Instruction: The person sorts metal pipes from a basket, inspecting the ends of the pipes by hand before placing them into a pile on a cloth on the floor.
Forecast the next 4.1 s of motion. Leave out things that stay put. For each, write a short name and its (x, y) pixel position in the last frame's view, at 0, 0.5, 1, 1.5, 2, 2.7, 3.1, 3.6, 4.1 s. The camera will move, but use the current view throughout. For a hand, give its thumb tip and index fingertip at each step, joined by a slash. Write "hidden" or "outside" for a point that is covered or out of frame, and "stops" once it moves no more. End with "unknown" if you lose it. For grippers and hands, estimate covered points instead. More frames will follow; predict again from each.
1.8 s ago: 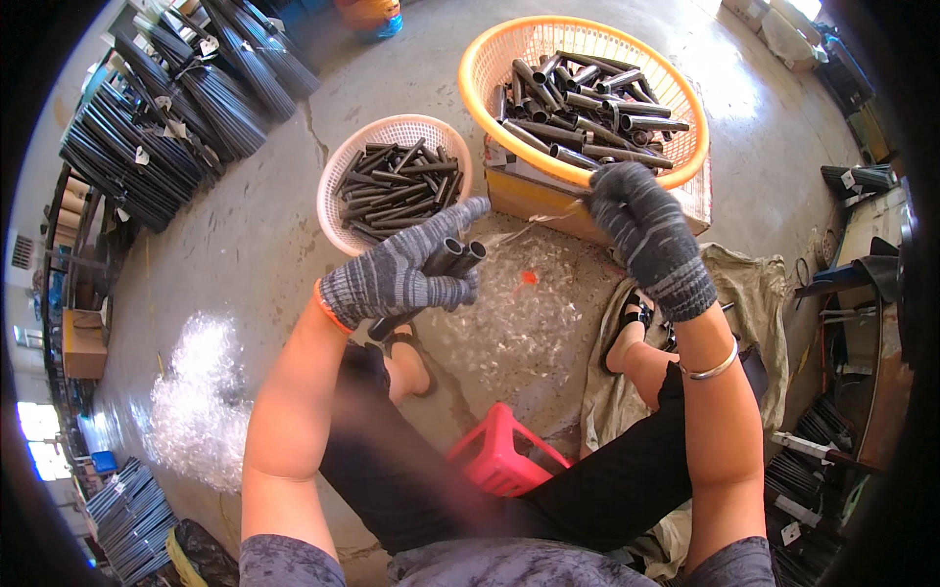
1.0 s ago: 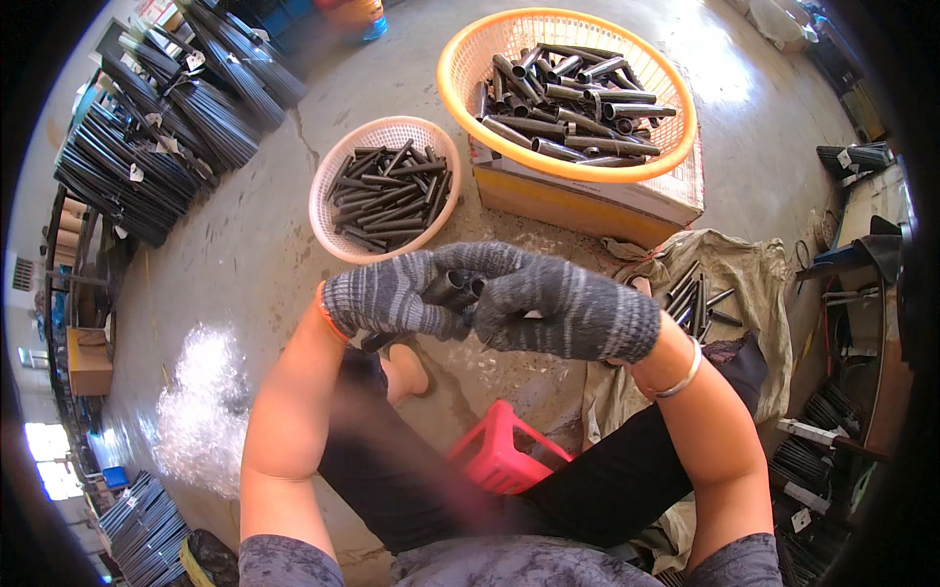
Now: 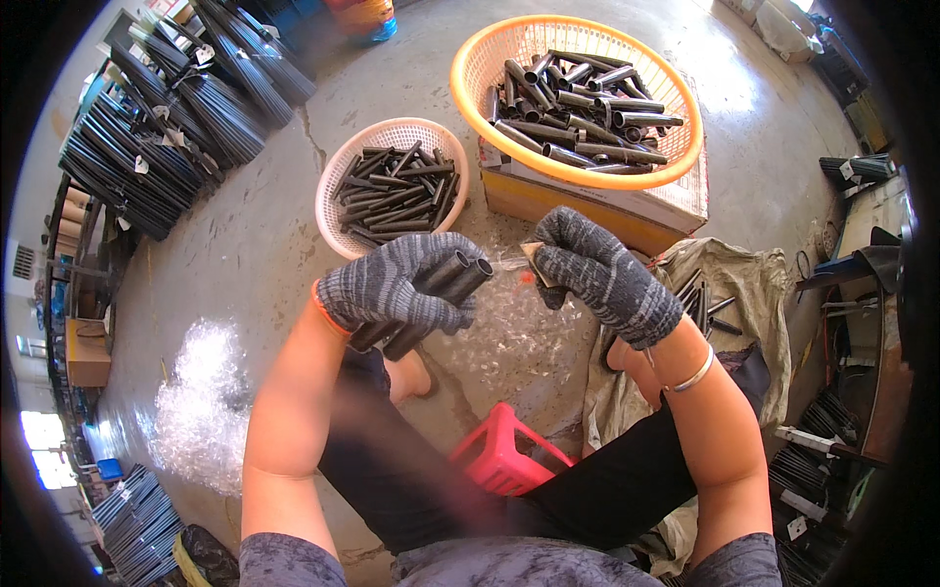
pair of dark pipes: (426, 301) (445, 289) (455, 293) (486, 316) (516, 304) (403, 321) (455, 199) (553, 85) hidden
small razor blade: (533, 260) (518, 269) (517, 258) (516, 248) hidden hidden hidden hidden (586, 225)
left hand: (462, 324)/(492, 258) (468, 334)/(499, 261) (465, 333)/(492, 287) (483, 348)/(514, 320) (517, 332)/(547, 302) (428, 351)/(451, 311) (460, 198)/(490, 182) (531, 120)/(549, 100) (545, 253)/(543, 186)
right hand: (536, 256)/(540, 260) (521, 279)/(526, 273) (536, 269)/(537, 257) (525, 256)/(532, 246) (540, 213)/(550, 218) (677, 155)/(674, 152) (599, 271)/(597, 269) (639, 177)/(629, 163) (606, 201)/(587, 203)

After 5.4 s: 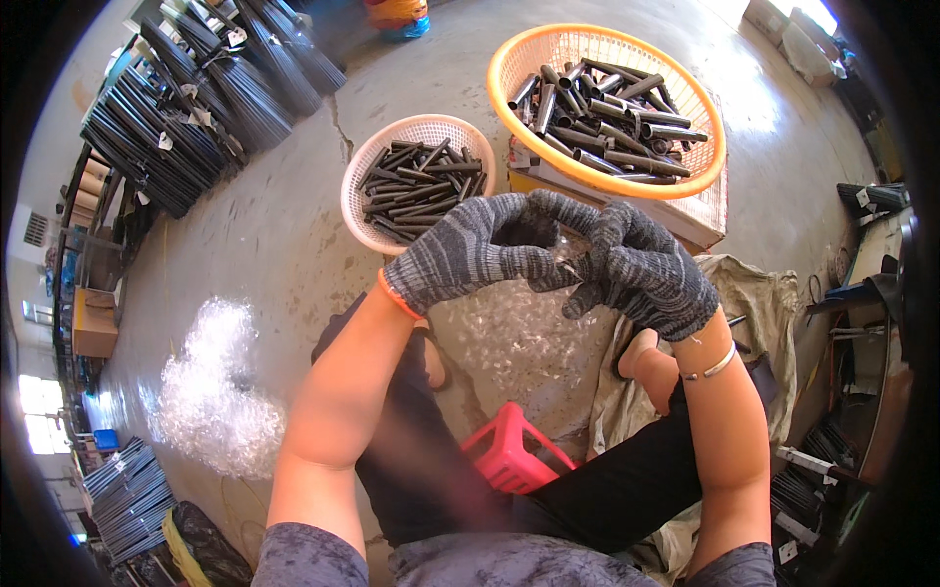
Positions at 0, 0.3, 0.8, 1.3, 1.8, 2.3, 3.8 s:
left hand: (560, 272)/(567, 230) (560, 268)/(568, 241) (500, 271)/(503, 211) (487, 256)/(518, 222) (483, 288)/(505, 253) (484, 293)/(508, 259) (484, 185)/(485, 166)
right hand: (613, 255)/(601, 258) (594, 254)/(564, 241) (713, 174)/(708, 170) (784, 319)/(787, 309) (667, 441)/(667, 442) (661, 431)/(662, 433) (598, 210)/(596, 201)

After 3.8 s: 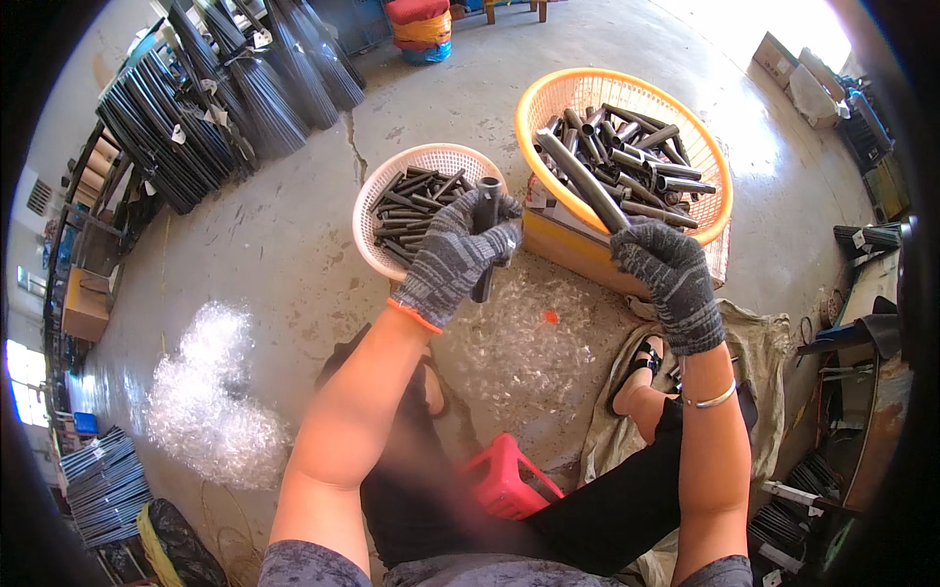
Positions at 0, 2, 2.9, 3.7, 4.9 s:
pair of dark pipes: (485, 235) (539, 278) (521, 260) (508, 282) (533, 280)
left hand: (517, 229)/(518, 209) (553, 310)/(568, 284) (515, 280)/(520, 255) (538, 301)/(548, 261) (551, 305)/(555, 265)
right hand: (618, 260)/(616, 252) (604, 248)/(612, 238) (604, 268)/(611, 259) (591, 272)/(593, 259) (587, 278)/(584, 261)

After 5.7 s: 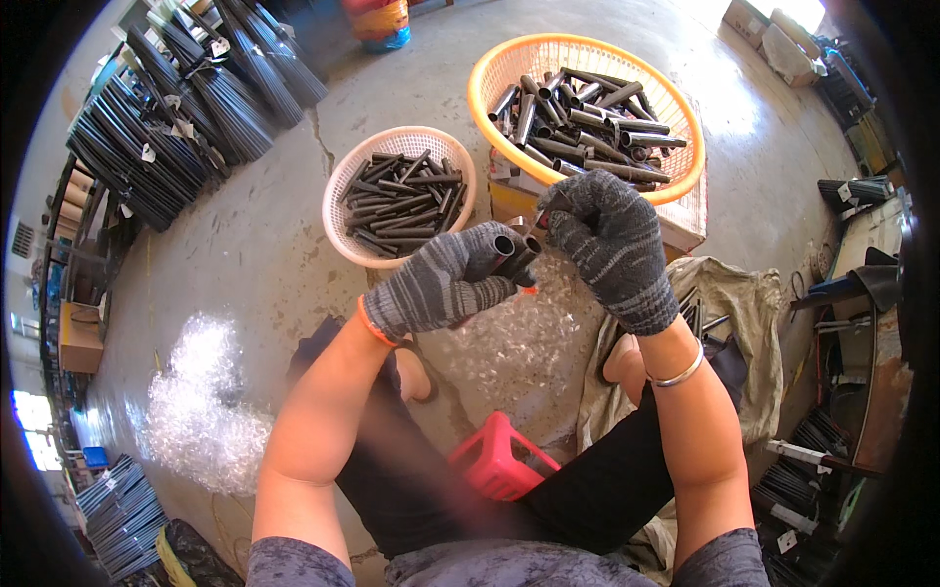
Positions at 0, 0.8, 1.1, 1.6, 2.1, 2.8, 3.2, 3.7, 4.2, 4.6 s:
pair of dark pipes: (504, 258) (489, 280) (492, 287) (465, 291) (440, 300) (435, 323) (445, 300) (442, 270) (462, 283) (448, 269)
small razor blade: (540, 219) hidden hidden hidden hidden hidden hidden (539, 255) (539, 258) (546, 252)
clear plastic film strip: (519, 223) hidden hidden (543, 241) (491, 249) (531, 242) (553, 238) hidden hidden hidden
left hand: (508, 289)/(527, 252) (498, 308)/(516, 283) (499, 326)/(529, 288) (495, 315)/(526, 255) (470, 310)/(494, 280) (467, 334)/(490, 310) (471, 323)/(491, 290) (471, 284)/(498, 243) (492, 311)/(512, 274) (483, 294)/(499, 261)
right hand: (562, 219)/(563, 209) (521, 307)/(515, 287) (535, 290)/(536, 278) (579, 228)/(583, 224) (617, 238)/(619, 232) (505, 337)/(508, 327) (579, 266)/(575, 232) (544, 265)/(543, 245) (543, 272)/(546, 262) (549, 265)/(550, 258)

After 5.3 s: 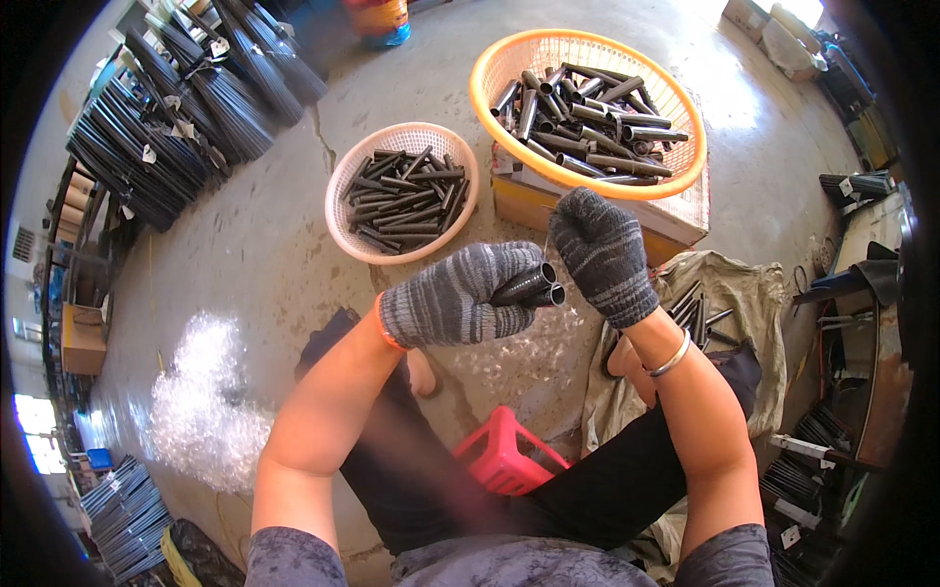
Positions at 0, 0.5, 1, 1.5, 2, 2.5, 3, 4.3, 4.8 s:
pair of dark pipes: (526, 289) (451, 227) (605, 93) hidden hidden hidden hidden hidden hidden
small razor blade: (552, 211) (585, 208) (624, 204) (668, 201) (608, 229) (631, 211) (605, 285) hidden hidden
left hand: (533, 320)/(548, 295) (464, 256)/(478, 231) (601, 102)/(604, 85) (553, 148)/(558, 131) (537, 219)/(553, 202) (516, 255)/(521, 209) (505, 264)/(513, 218) (467, 284)/(480, 242) (478, 297)/(487, 256)
right hand: (557, 220)/(565, 216) (599, 263)/(599, 262) (606, 266)/(596, 262) (671, 182)/(660, 185) (615, 215)/(593, 209) (633, 199)/(622, 191) (611, 279)/(591, 250) (728, 347)/(729, 341) (674, 416)/(680, 418)

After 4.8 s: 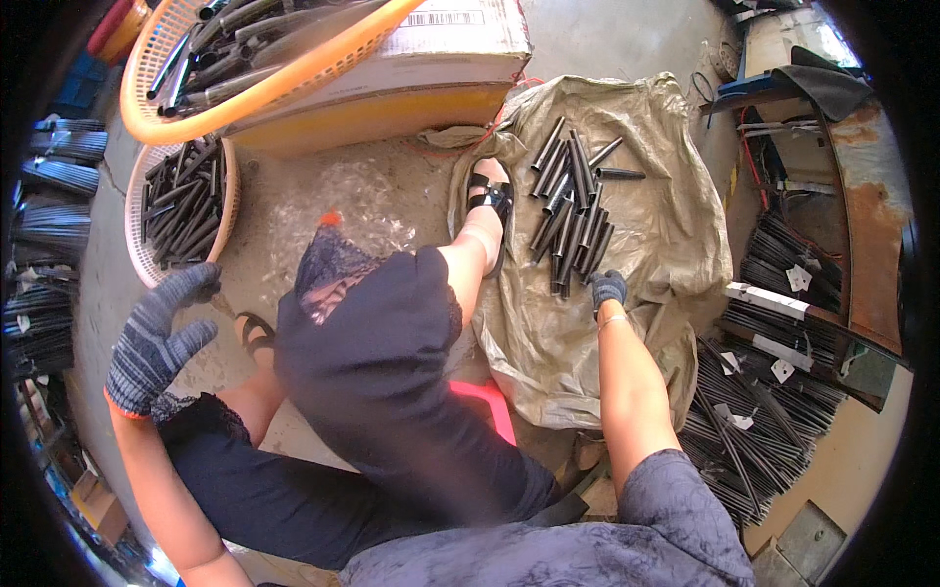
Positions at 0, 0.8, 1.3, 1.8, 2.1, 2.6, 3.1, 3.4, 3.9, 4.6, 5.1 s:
pair of dark pipes: hidden (607, 284) (318, 184) (181, 243) (142, 326) (137, 300) (137, 275) (142, 269) (135, 270) (156, 318) (163, 290)
small razor blade: hidden hidden hidden hidden hidden (95, 209) hidden hidden hidden (164, 14) (132, 301)
left hand: (213, 333)/(207, 271) (218, 331)/(213, 272) (148, 294)/(128, 216) (207, 287)/(193, 243) (165, 287)/(164, 243) (150, 300)/(136, 252) (166, 291)/(142, 248) (170, 285)/(143, 250) (158, 278)/(132, 244) (170, 310)/(169, 276) (182, 308)/(173, 268)
right hand: (595, 275)/(604, 274) (583, 294)/(596, 293) (410, 138)/(364, 120) (178, 229)/(123, 187) (121, 286)/(64, 264) (114, 215)/(96, 203) (130, 264)/(120, 245) (137, 271)/(133, 265) (136, 252)/(132, 243) (163, 58)/(162, 35) (154, 302)/(134, 298)

